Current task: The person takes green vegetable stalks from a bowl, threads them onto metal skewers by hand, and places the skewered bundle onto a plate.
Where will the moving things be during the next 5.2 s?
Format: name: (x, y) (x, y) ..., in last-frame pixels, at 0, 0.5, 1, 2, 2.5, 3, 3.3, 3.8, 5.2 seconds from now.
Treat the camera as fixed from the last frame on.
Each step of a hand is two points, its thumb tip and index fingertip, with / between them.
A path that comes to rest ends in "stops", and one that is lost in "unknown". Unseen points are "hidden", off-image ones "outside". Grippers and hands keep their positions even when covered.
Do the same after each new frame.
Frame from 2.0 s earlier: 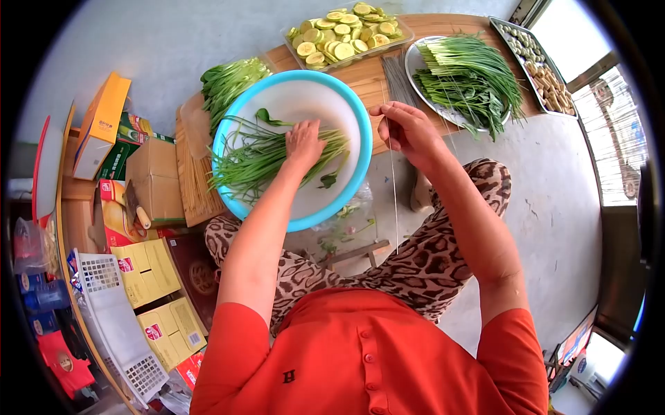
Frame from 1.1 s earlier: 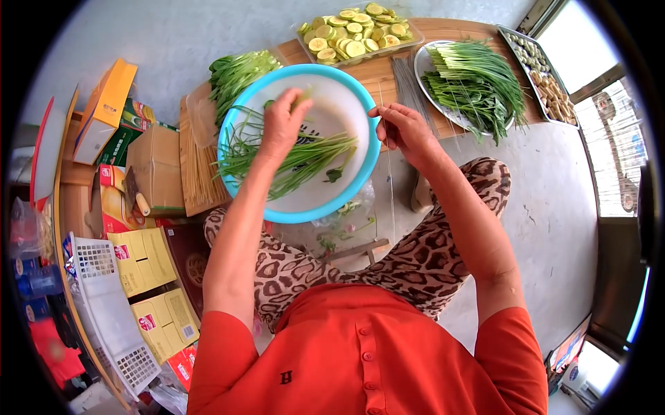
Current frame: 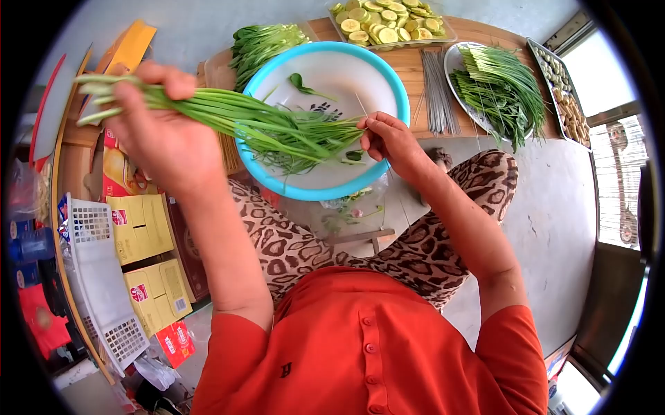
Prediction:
thin metal skewer: (387, 154) (385, 158) (362, 182) (383, 152) (374, 171) (383, 154) (359, 183) (369, 183) (373, 188)
bunch of green chive stalks: (208, 108) (207, 108) (202, 90) (219, 158) (300, 161) (303, 183) (324, 178) (319, 178) (312, 189)
left hand: (113, 91)/(128, 69) (112, 95)/(121, 80) (67, 99)/(90, 79) (231, 112)/(242, 102) (331, 148)/(325, 140) (303, 131)/(309, 132) (297, 117)/(314, 118) (298, 122)/(314, 119) (311, 142)/(316, 138)
right hand: (370, 119)/(361, 126) (369, 124)/(359, 130) (335, 143)/(326, 152) (363, 115)/(354, 124) (356, 135)/(344, 144) (359, 122)/(352, 130) (327, 162)/(332, 163) (339, 161)/(341, 165) (347, 164)/(329, 159)

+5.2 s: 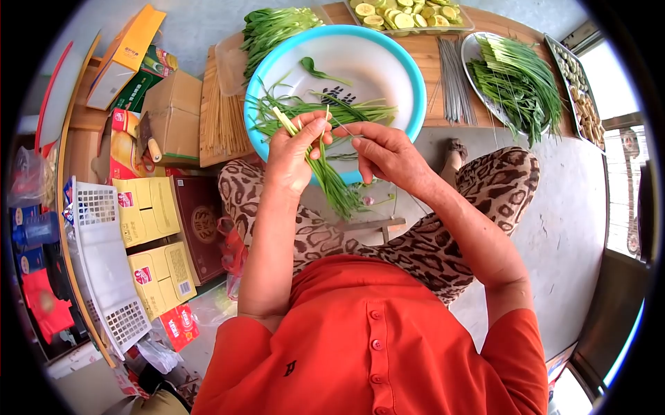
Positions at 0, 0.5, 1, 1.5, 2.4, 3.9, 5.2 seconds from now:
thin metal skewer: (384, 168) (386, 171) (389, 172) (390, 176) (402, 173) (389, 174) (388, 178)
left hand: (322, 120)/(327, 117) (320, 119)/(328, 119) (323, 122)/(330, 120) (325, 127)/(329, 125) (343, 142)/(336, 138) (324, 128)/(327, 125) (328, 132)/(328, 130)
right hand: (358, 142)/(340, 138) (357, 144)/(338, 136) (360, 147)/(339, 140) (358, 151)/(338, 144) (360, 133)/(357, 138) (360, 147)/(354, 161) (360, 149)/(352, 161)

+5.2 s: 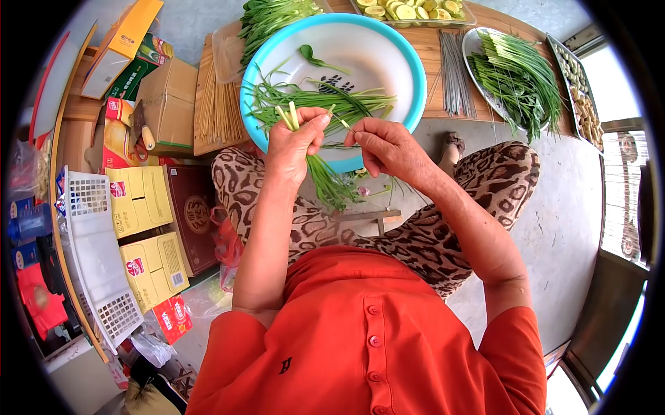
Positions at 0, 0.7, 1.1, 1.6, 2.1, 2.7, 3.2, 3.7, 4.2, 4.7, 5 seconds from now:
thin metal skewer: (387, 164) (395, 164) (400, 158) (399, 161) (405, 154) (393, 162) (390, 164) (391, 165) (390, 166) (401, 159) (402, 158)
bunch of green chive stalks: (317, 166) (324, 167) (328, 172) (335, 176) (336, 169) (324, 167) (323, 168) (319, 169) (315, 170) (327, 156) (344, 165)
left hand: (325, 117)/(325, 115) (343, 123)/(346, 125) (358, 140)/(360, 149) (375, 156)/(368, 162) (349, 125)/(362, 128) (325, 109)/(330, 109) (323, 110)/(334, 107) (323, 112)/(334, 112) (329, 118)/(338, 119) (331, 120)/(332, 123) (353, 142)/(342, 143)
right hand: (358, 134)/(349, 146) (361, 128)/(354, 141) (361, 125)/(359, 123) (354, 139)/(355, 139) (363, 122)/(367, 127) (364, 129)/(353, 140) (361, 134)/(351, 145) (361, 135)/(351, 146) (360, 136)/(351, 148) (367, 127)/(362, 135) (361, 128)/(358, 129)

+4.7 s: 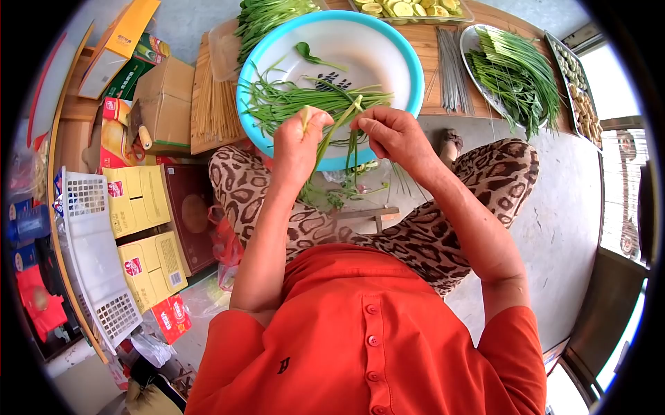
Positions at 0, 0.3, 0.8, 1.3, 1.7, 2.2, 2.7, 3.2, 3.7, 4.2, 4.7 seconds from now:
thin metal skewer: (397, 156) (397, 154) (395, 155) (394, 153) (382, 153) (386, 160) (391, 160) (391, 162) (392, 163) (383, 162) (381, 163)
bunch of green chive stalks: (322, 154) (339, 162) (348, 162) (344, 157) (338, 159) (348, 164) (352, 165) (344, 164) (344, 165) (340, 166) (338, 166)
left hand: (326, 117)/(328, 120) (348, 139)/(337, 140) (358, 150)/(354, 139) (320, 115)/(328, 116) (311, 109)/(316, 108) (308, 107)/(316, 108) (309, 108)/(317, 109) (311, 110)/(320, 109) stops
right hand: (361, 124)/(357, 132) (355, 125)/(353, 126) (352, 129)/(351, 131) (366, 120)/(354, 130) (359, 129)/(346, 134) (360, 134)/(351, 140) (368, 137)/(361, 144) (366, 135)/(364, 137) (368, 138)/(374, 141) (357, 138)/(363, 139) (356, 138)/(361, 138)

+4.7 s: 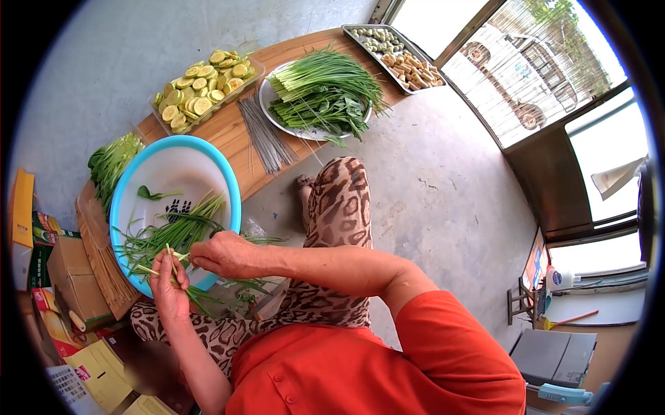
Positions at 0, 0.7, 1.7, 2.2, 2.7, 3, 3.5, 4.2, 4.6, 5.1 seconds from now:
left hand: (165, 256)/(169, 250) (162, 257)/(168, 250) (160, 257)/(168, 250) (161, 258)/(169, 251) (161, 259)/(171, 253) (163, 259)/(172, 254) (164, 260)/(173, 256) (169, 255)/(176, 248) (136, 266)/(141, 249) (157, 256)/(161, 245)

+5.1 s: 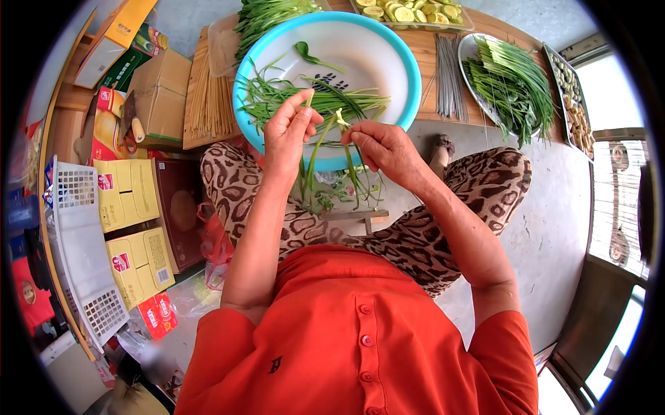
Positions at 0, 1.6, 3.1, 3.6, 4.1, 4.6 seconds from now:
thin metal skewer: (384, 164) (383, 164) (394, 197) (449, 152) (459, 155) (450, 152)
bunch of green chive stalks: (330, 161) (332, 158) (319, 195) (391, 149) (425, 134) (420, 131)
small bunch of green chive stalks: hidden hidden (310, 102) (341, 95) (349, 105) (317, 99)
left hand: (307, 106)/(316, 99) (323, 114)/(319, 111) (336, 172)/(346, 167) (296, 73)/(300, 69) (317, 66)/(314, 64) (360, 90)/(362, 86)
right hand: (356, 134)/(348, 143) (354, 136)/(349, 146) (352, 174)/(346, 182) (440, 123)/(427, 133) (454, 130)/(441, 135) (446, 130)/(434, 135)

